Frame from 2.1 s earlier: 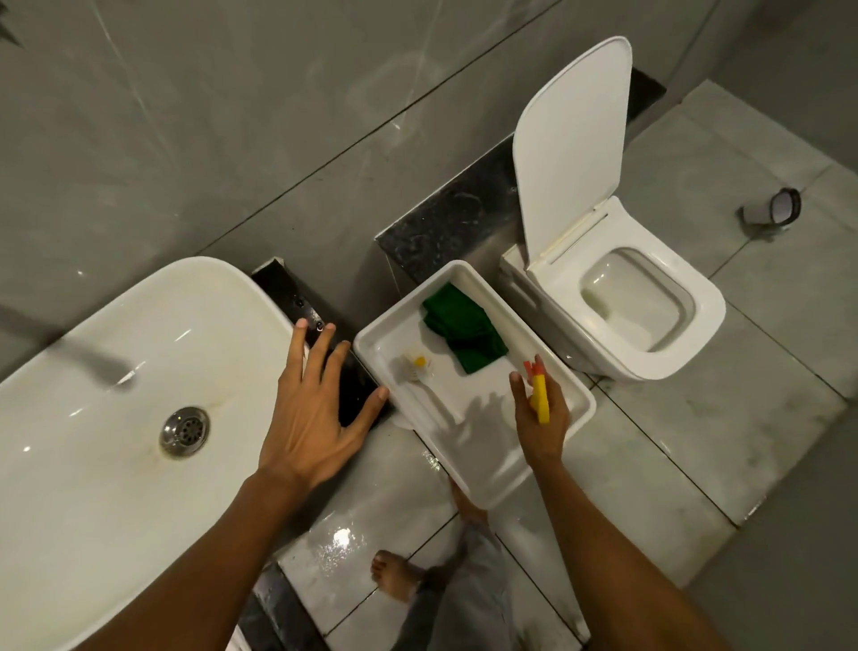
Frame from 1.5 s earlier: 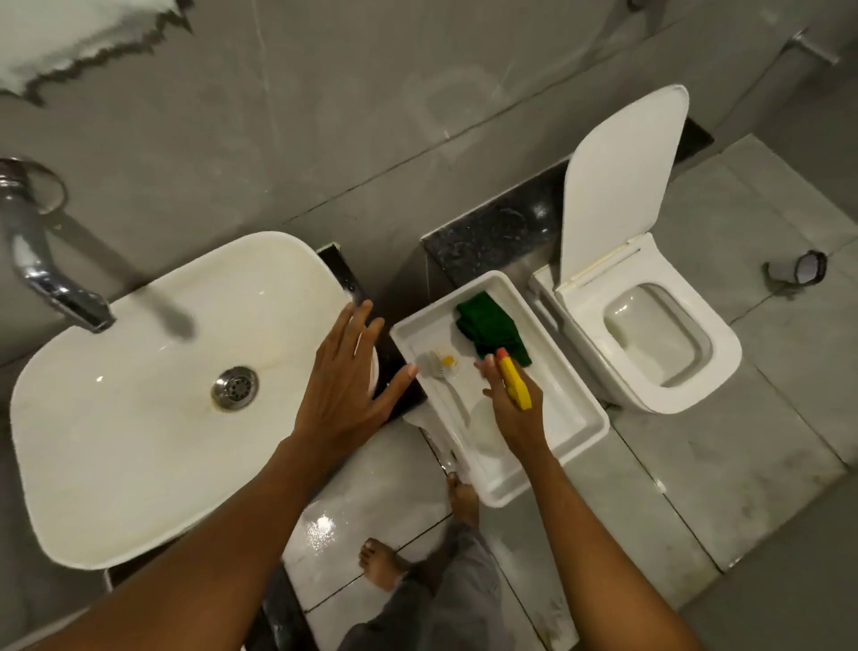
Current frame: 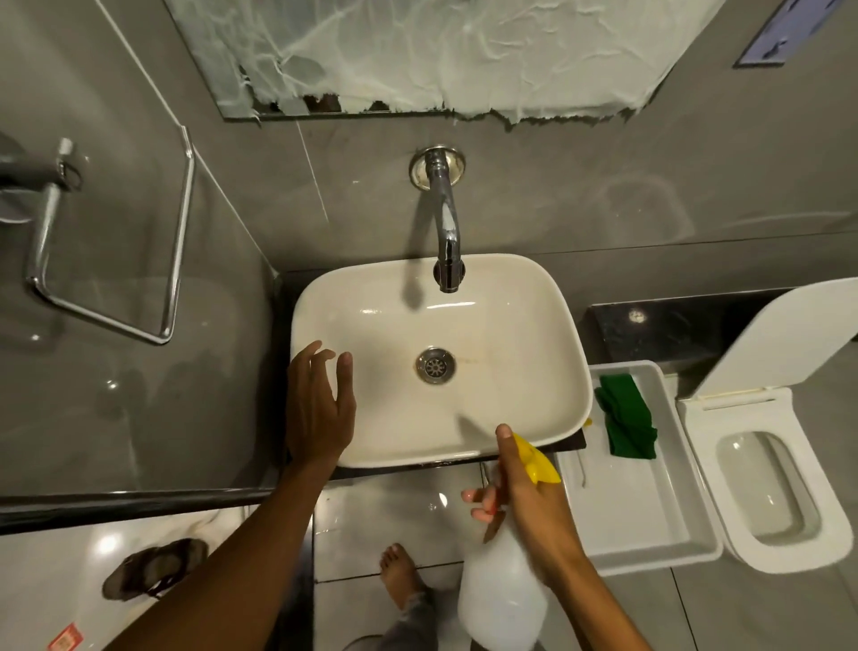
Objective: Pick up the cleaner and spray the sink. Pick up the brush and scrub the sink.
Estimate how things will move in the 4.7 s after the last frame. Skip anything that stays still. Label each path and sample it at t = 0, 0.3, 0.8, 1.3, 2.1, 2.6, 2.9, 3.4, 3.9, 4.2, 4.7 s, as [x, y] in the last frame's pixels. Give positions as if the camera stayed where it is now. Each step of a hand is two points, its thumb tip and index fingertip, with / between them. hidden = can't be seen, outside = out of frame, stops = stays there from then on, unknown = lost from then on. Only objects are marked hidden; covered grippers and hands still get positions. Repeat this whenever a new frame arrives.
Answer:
white spray bottle with yellow and red trigger: [509, 557] [536, 554] [516, 599] [469, 568] [553, 595] [466, 586] [487, 546] [585, 579] [625, 567] [666, 518] [671, 489]
left hand: [346, 358]/[336, 357] [348, 360]/[337, 357] [345, 360]/[336, 360] [342, 356]/[332, 355] [337, 356]/[318, 345] [315, 357]/[296, 348] [322, 355]/[302, 349] [331, 356]/[310, 351] [344, 358]/[318, 357] [367, 364]/[329, 353] [605, 397]/[573, 352]
right hand: [508, 428]/[490, 465] [574, 437]/[544, 461] [515, 477]/[497, 503] [467, 437]/[448, 464] [556, 470]/[538, 505] [446, 448]/[436, 481] [485, 412]/[468, 451] [605, 460]/[586, 500] [646, 497]/[648, 479] [684, 475]/[688, 466] [697, 456]/[697, 453]

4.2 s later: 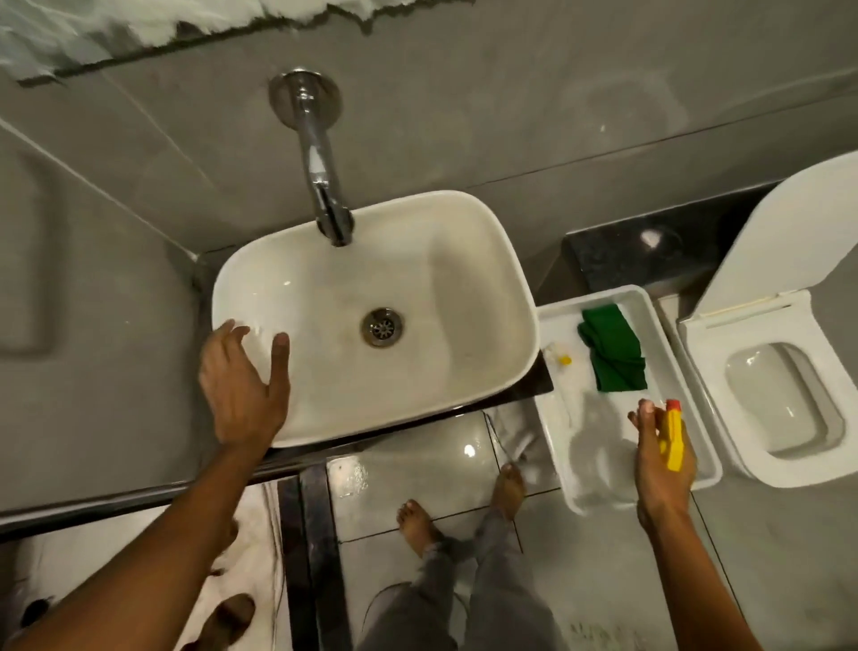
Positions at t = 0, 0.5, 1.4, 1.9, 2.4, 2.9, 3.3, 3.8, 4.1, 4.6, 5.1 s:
white spray bottle with yellow and red trigger: [638, 452] [655, 419] [661, 438] stops
white scrub brush with yellow tip: [563, 378] [563, 378] [563, 378] [560, 376] [586, 337] [432, 303] [408, 281] [333, 288] [402, 268] [320, 397] [438, 312]
left hand: [280, 338]/[247, 332] [545, 334]/[509, 290] [576, 336]/[549, 292] [576, 333]/[546, 287] [488, 322]/[453, 280] [267, 342]/[225, 333] [261, 340]/[226, 332] [248, 342]/[224, 335] [240, 347]/[225, 340] [234, 350]/[222, 337] [224, 349]/[218, 338]
right hand: [650, 406]/[661, 395] [676, 381]/[679, 378] [570, 402]/[587, 396] [563, 403]/[571, 406] [605, 367]/[587, 367] [457, 316]/[466, 324] [415, 307]/[421, 315] [357, 310]/[361, 316] [414, 292]/[420, 294] [357, 391]/[369, 387] [461, 330]/[471, 339]

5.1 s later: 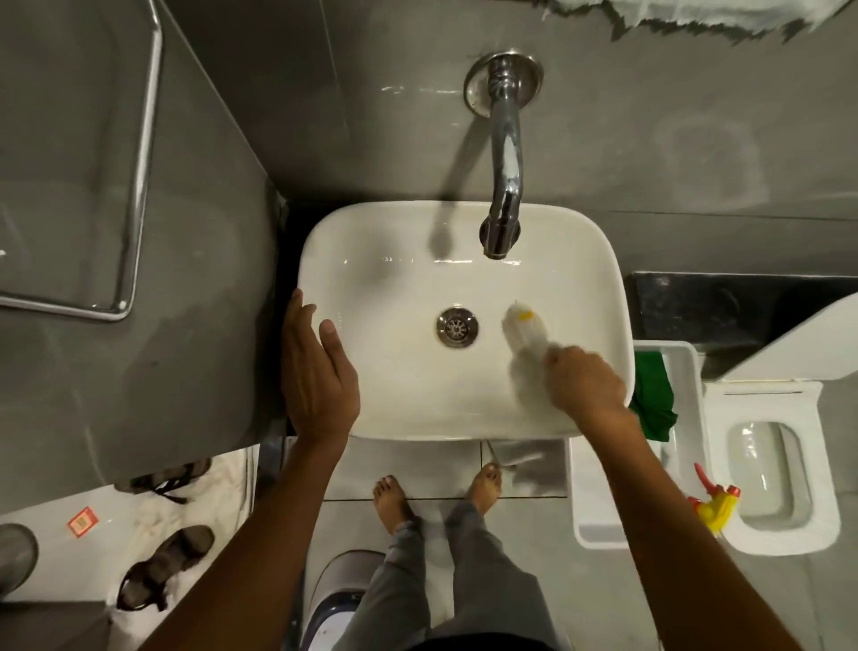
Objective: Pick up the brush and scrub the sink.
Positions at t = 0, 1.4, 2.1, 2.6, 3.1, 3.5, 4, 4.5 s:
white scrub brush with yellow tip: [530, 334] [542, 279] [467, 265] [448, 338] [442, 368] [351, 293] [410, 257] [559, 337]
left hand: [321, 322]/[310, 305] [319, 324]/[310, 304] [319, 324]/[304, 301] [319, 322]/[305, 301] [319, 328]/[308, 306] [322, 324]/[308, 306] [332, 326]/[312, 308] [337, 328]/[329, 326]
right hand: [554, 361]/[554, 370] [563, 312]/[562, 313] [480, 297]/[482, 307] [461, 360]/[469, 375] [467, 382]/[479, 391] [366, 315]/[376, 332] [430, 278]/[439, 290] [581, 329]/[591, 325]

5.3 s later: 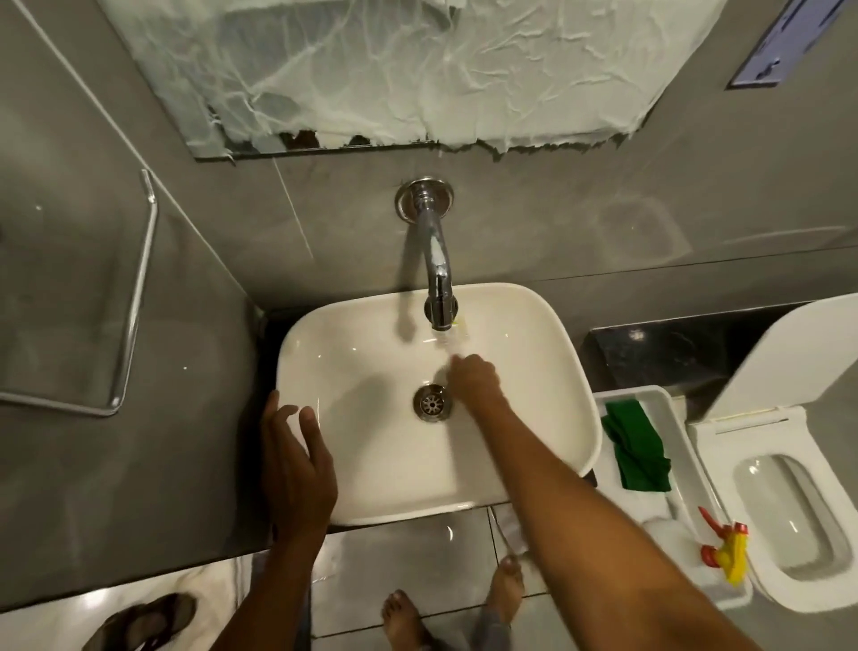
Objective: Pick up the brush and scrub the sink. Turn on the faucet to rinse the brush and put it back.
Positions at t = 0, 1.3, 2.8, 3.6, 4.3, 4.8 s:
white scrub brush with yellow tip: [453, 341] [441, 391] [458, 369] [455, 382] [479, 357] [483, 388]
left hand: [310, 416]/[300, 413] [450, 317]/[426, 329] [453, 313]/[447, 311] [455, 309]/[441, 309] [456, 297]/[421, 310] [459, 318]/[424, 349]
right hand: [460, 367]/[463, 372] [459, 419]/[459, 427] [475, 396]/[456, 408] [476, 410]/[453, 422] [502, 395]/[493, 398] [511, 412]/[502, 421]

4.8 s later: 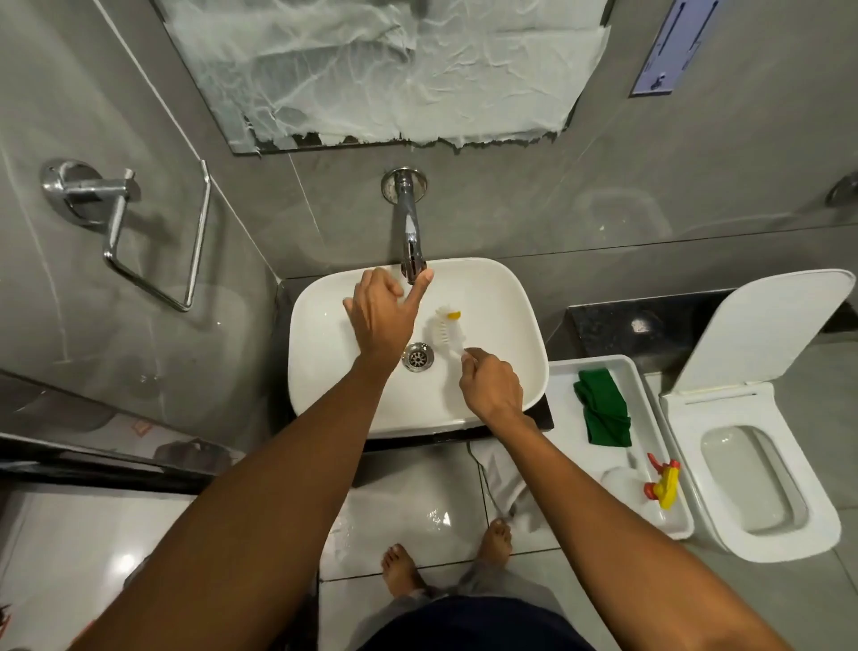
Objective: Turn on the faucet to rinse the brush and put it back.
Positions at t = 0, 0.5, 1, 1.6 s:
white scrub brush with yellow tip: [450, 336] [572, 328] [564, 405] [554, 408]
left hand: [425, 274]/[399, 299] [520, 319]/[492, 323] [584, 370]/[550, 319] [574, 357]/[555, 320]
right hand: [471, 354]/[466, 363] [578, 363]/[576, 355] [579, 425]/[574, 424] [556, 428]/[562, 424]

